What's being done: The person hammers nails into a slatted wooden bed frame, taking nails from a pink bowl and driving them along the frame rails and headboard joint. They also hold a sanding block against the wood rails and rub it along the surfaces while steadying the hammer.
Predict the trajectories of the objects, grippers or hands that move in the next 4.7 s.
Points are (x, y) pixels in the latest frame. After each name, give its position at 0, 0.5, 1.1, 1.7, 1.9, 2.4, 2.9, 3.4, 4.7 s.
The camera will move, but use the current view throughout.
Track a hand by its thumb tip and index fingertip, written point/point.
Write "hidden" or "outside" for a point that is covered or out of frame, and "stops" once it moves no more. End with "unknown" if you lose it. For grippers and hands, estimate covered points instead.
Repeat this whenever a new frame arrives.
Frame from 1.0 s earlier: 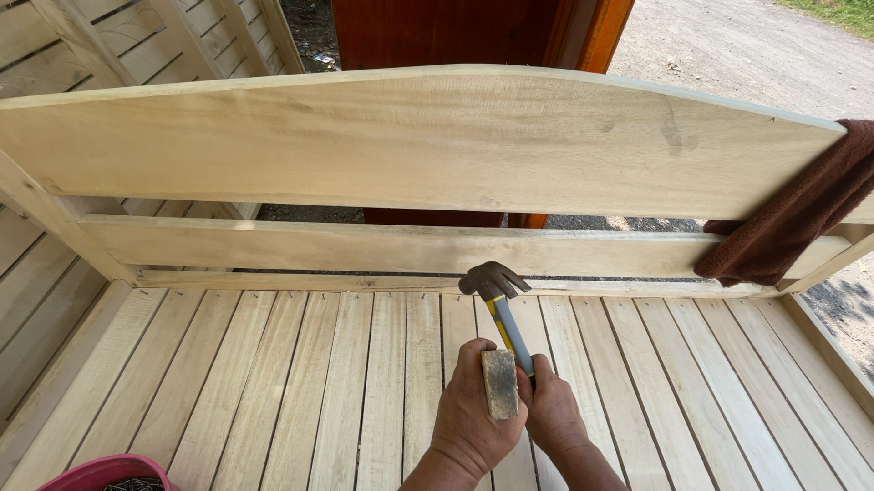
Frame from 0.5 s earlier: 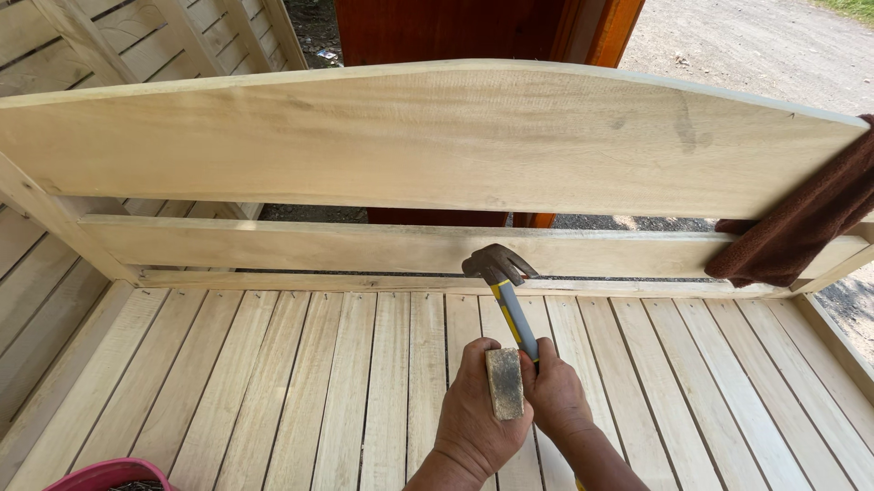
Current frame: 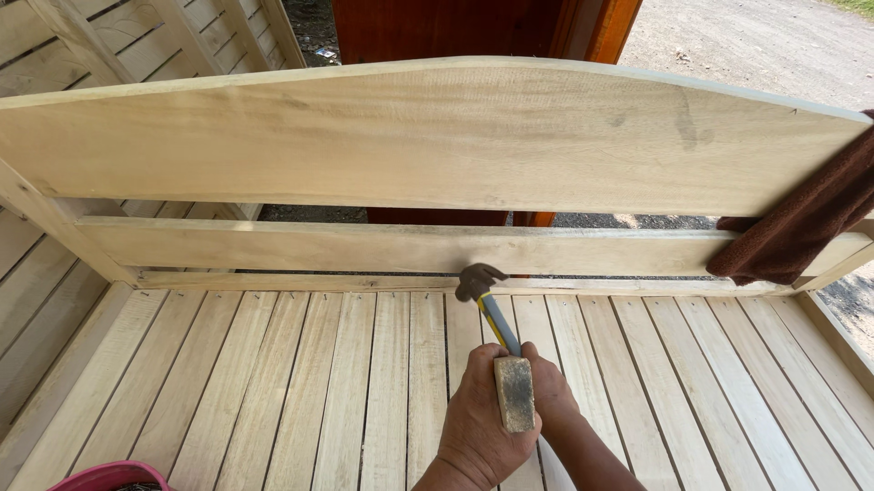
claw hammer with gray and yellow handle: (496, 322) (499, 317) (502, 310) (497, 323) (502, 331) (502, 341) (487, 313) (474, 313) (459, 377)
worn wooden block: (513, 394) (509, 330) (380, 296) (370, 304) (357, 306) (369, 318) (375, 298) (401, 294) (403, 295)
left hand: (529, 409)/(506, 355) (517, 353)/(494, 296) (401, 321)/(383, 285) (389, 323)/(372, 284) (380, 322)/(361, 280) (389, 335)/(377, 300) (398, 317)/(376, 276) (418, 324)/(399, 285) (425, 328)/(407, 285)
right hand: (509, 376)/(520, 369) (506, 391)/(518, 392) (509, 355)/(524, 369) (504, 358)/(519, 371) (509, 365)/(525, 380) (509, 381)/(524, 398) (499, 364)/(511, 386) (494, 372)/(505, 389) (467, 419)/(487, 435)

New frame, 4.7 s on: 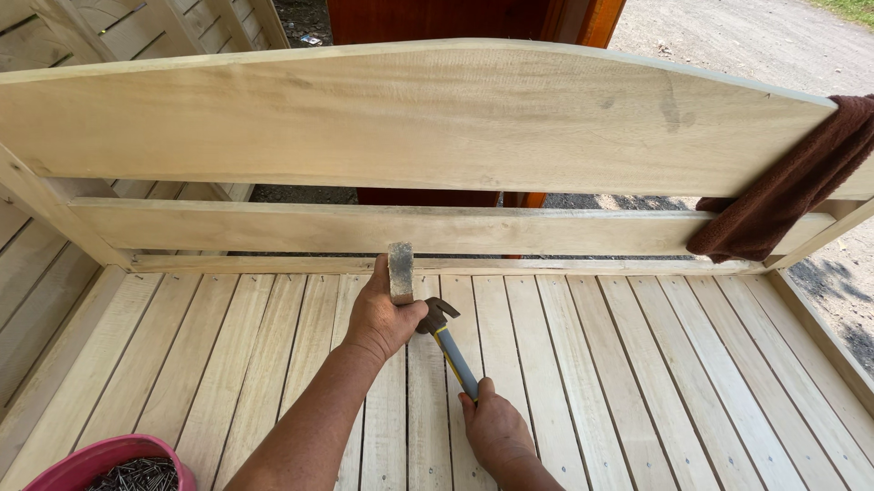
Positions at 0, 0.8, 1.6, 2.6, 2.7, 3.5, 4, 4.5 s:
claw hammer with gray and yellow handle: (453, 355) (453, 358) (474, 321) (474, 305) (462, 310) (472, 301) (466, 298) (456, 310)
right hand: (463, 393)/(481, 408) (466, 408)/(482, 411) (487, 372)/(496, 381) (478, 353)/(490, 365) (468, 354)/(484, 365) (480, 348)/(492, 364) (477, 341)/(490, 357) (466, 348)/(479, 368)

